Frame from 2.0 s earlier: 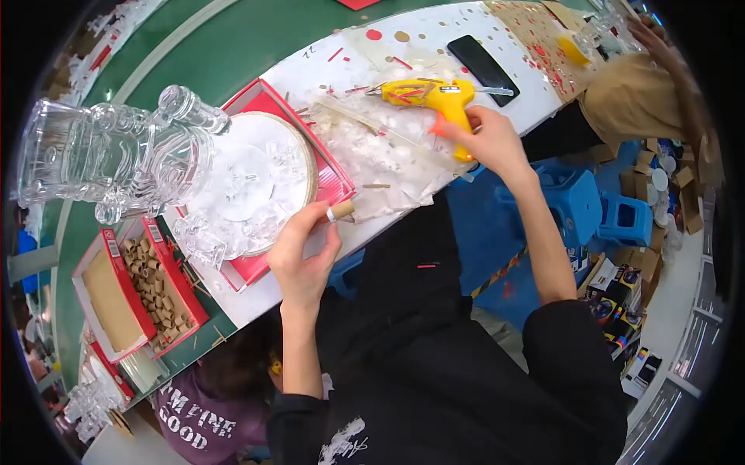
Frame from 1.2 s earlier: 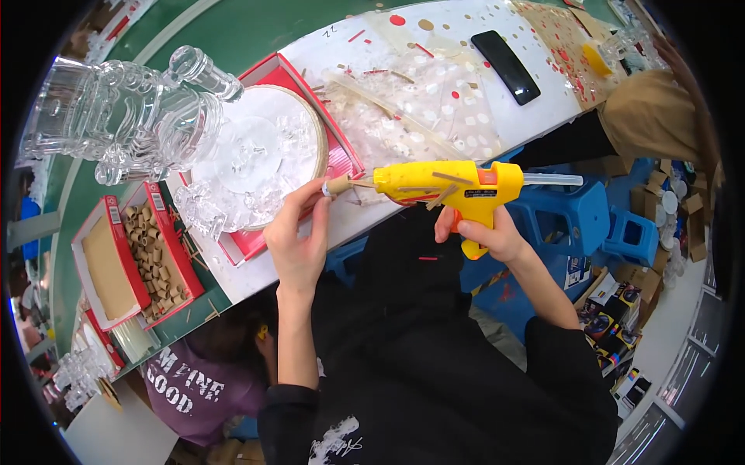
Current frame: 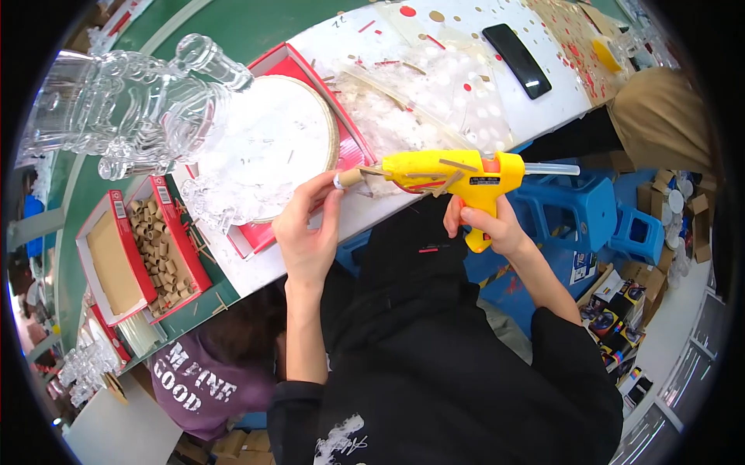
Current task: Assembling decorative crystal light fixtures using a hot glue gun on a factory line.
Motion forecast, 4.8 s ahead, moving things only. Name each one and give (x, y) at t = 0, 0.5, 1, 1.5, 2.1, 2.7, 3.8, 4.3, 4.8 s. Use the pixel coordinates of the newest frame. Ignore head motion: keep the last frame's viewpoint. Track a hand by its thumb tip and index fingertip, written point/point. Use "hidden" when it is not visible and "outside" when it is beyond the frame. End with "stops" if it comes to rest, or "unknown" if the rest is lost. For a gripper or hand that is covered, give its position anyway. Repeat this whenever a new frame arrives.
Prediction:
yellow hot glue gun: (463, 178) (466, 177) (473, 183) (490, 161) (493, 155) (504, 175) (453, 99) (454, 93) (455, 87)
cardboard tube with white cap: (348, 178) (349, 175) (353, 174) (378, 155) (365, 158) (345, 168) hidden (250, 275) (193, 93)
crystal fixture in red box base: (214, 133) (214, 133) (214, 133) (214, 133) (214, 133) (214, 133) (214, 133) (214, 133) (117, 57)
left hand: (336, 191)/(330, 174) (335, 190)/(329, 173) (339, 188)/(334, 172) (362, 181)/(353, 171) (354, 180)/(344, 168) (336, 184)/(332, 167) (342, 169)/(342, 165) (177, 138)/(35, 179) unknown
right hand: (464, 214)/(455, 209) (464, 217)/(455, 211) (471, 226)/(461, 218) (482, 197)/(480, 197) (482, 188)/(482, 187) (492, 209)/(486, 206) (444, 133)/(434, 118) (441, 121)/(433, 112) (439, 115)/(434, 108)

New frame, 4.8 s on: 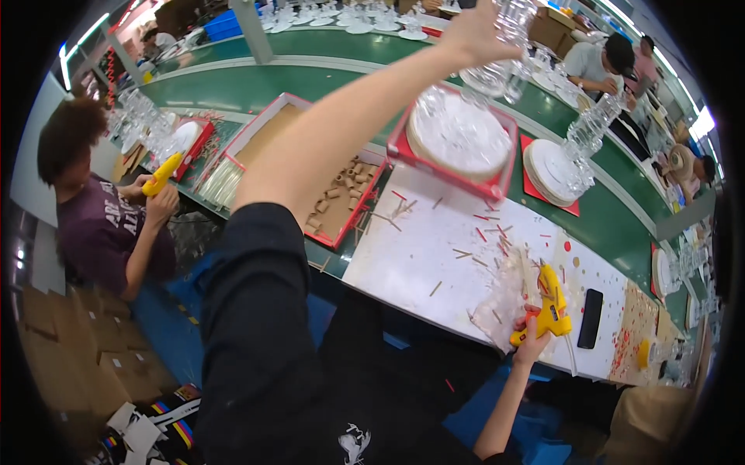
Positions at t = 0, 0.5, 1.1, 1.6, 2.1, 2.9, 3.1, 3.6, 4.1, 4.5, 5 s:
yellow hot glue gun: (551, 308) (548, 313) (578, 331) (568, 346) (562, 365) (547, 354) (534, 340) (481, 272) (470, 261) (475, 261) (521, 271)
crystal fixture in red box base: (475, 102) (436, 92) (383, 117) stops
red cardboard box tray: (268, 128) (268, 128) (291, 149) (306, 106) (384, 177) (453, 273) (453, 273) (441, 274) stops
left hand: (525, 50)/(496, 10) (452, 58)/(439, 31) (244, 175)/(253, 167) (301, 151)/(303, 133) (459, 120)/(455, 134) (406, 241)/(417, 214) (302, 200)/(293, 171) (409, 249)/(408, 209) (410, 252)/(408, 218) (409, 249)/(408, 216) (407, 247)/(408, 215)
right hand: (530, 315)/(530, 310) (526, 322)/(529, 315) (551, 335)/(563, 319) (544, 362)/(544, 345) (540, 373)/(546, 356) (524, 372)/(526, 356) (511, 358)/(511, 350) (463, 296)/(464, 281) (452, 282)/(457, 277) (457, 279)/(462, 278) (505, 286)/(507, 282)

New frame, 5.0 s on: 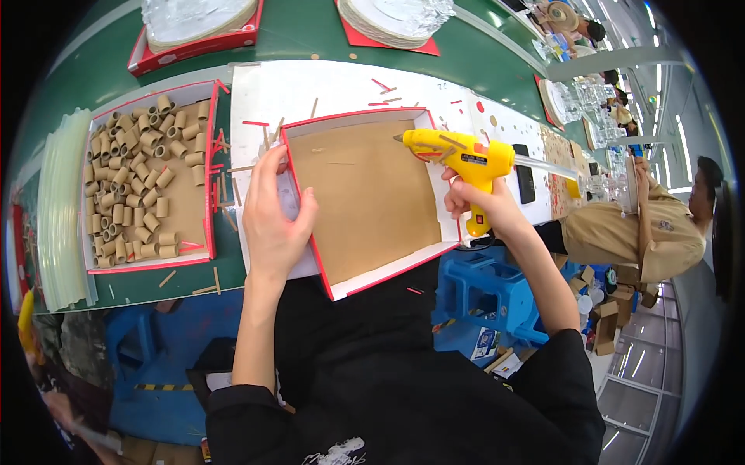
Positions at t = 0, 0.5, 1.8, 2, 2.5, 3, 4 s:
yellow hot glue gun: (463, 158) (465, 157) (447, 210) (448, 209) (445, 245) (425, 257) (487, 242)
right hand: (453, 184)/(448, 175) (453, 178)/(453, 177) (437, 239)/(436, 235) (439, 238)/(439, 235) (442, 284)/(427, 261) (422, 291)/(420, 284) (479, 266)/(477, 265)

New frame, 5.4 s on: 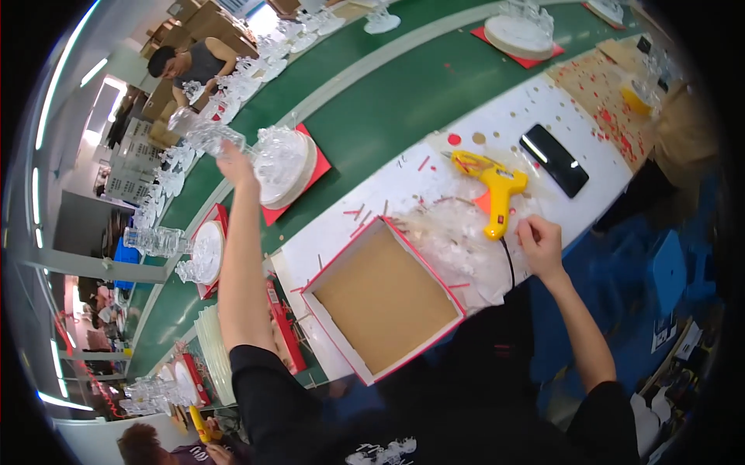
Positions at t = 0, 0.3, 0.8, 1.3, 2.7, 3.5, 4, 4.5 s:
red cardboard box tray: (382, 300) (382, 300) (382, 300) (382, 300) (407, 324) (394, 309) (342, 330) (345, 405)
crystal fixture on flat red card: (256, 157) (248, 197) (293, 297) (330, 296) (374, 288) (383, 276) (358, 304) (395, 406)
left hand: (225, 139)/(228, 146) (153, 205)/(189, 180) (184, 285)/(227, 248) (237, 310)/(257, 241) (356, 297)/(353, 272) (383, 382)/(381, 360) (390, 379)/(390, 364) (353, 367)/(380, 347)
right hand: (522, 221)/(520, 234) (531, 220)/(530, 232) (518, 213)/(516, 210) (514, 209)/(512, 213) (363, 281)/(351, 265) (479, 326)/(468, 313) (322, 321)/(280, 253) outside/(318, 457)

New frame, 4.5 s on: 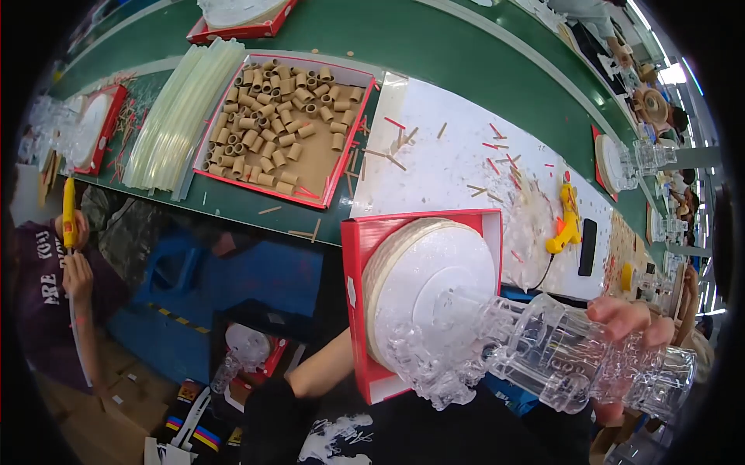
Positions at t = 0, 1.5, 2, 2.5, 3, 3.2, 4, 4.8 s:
yellow hot glue gun: (568, 221) (607, 250) (544, 322) (532, 325) stops
red cardboard box tray: (419, 300) (437, 188) stops
crystal fixture on flat red card: (483, 328) (498, 163) stops
short brown cardboard tube: hidden (430, 256) (465, 270) (466, 274) (464, 278) stops
left hand: (392, 252)/(421, 250) (428, 266)/(437, 243) (466, 271)/(458, 253) (466, 276)/(458, 256) (465, 285)/(455, 261) (464, 286)/(462, 262) (459, 288)/(461, 260) (457, 287)/(463, 267)
right hand: (586, 434)/(643, 338) (590, 268)/(589, 251) (534, 348)/(531, 338) (522, 353)/(513, 331) (526, 347)/(520, 347) stops

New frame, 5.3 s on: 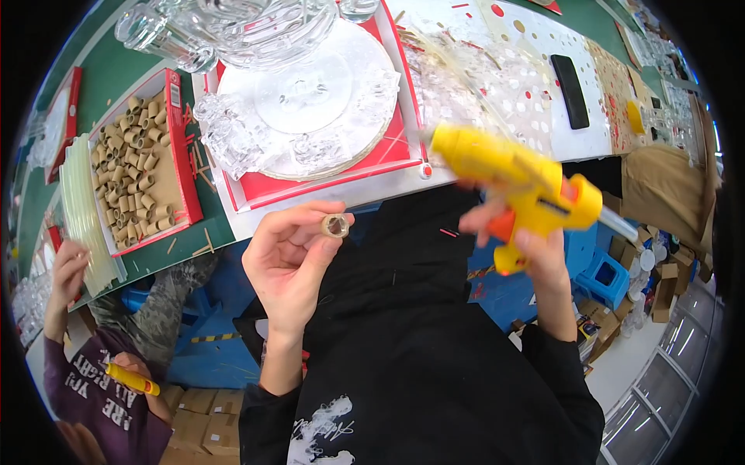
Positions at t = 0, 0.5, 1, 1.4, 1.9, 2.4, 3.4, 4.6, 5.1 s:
yellow hot glue gun: (521, 188) (494, 107) (494, 107) (494, 107) (494, 107) (494, 107) (494, 107) (538, 176) (503, 205)
short brown cardboard tube: (335, 226) (372, 221) (447, 220) (514, 208) (418, 181) (406, 182) (402, 181) (378, 173) (378, 172)
small white cap with red center: (426, 170) (426, 170) (426, 170) (412, 174) (394, 179) (395, 178) (395, 179) (373, 170) (374, 168)
left hand: (333, 235)/(321, 206) (382, 229)/(369, 207) (416, 236)/(409, 202) (396, 177)/(411, 153) (376, 193)/(380, 166) (384, 192)/(383, 170) (385, 195)/(382, 172) (363, 182)/(359, 160) (363, 182)/(360, 157)
right hand: (521, 230)/(491, 180) (536, 142)/(534, 139) (467, 216)/(444, 210) (526, 208)/(505, 193) (435, 183)/(421, 170) (423, 189)/(415, 170) (417, 186)/(409, 167) (539, 229)/(510, 180) (495, 248)/(489, 236)

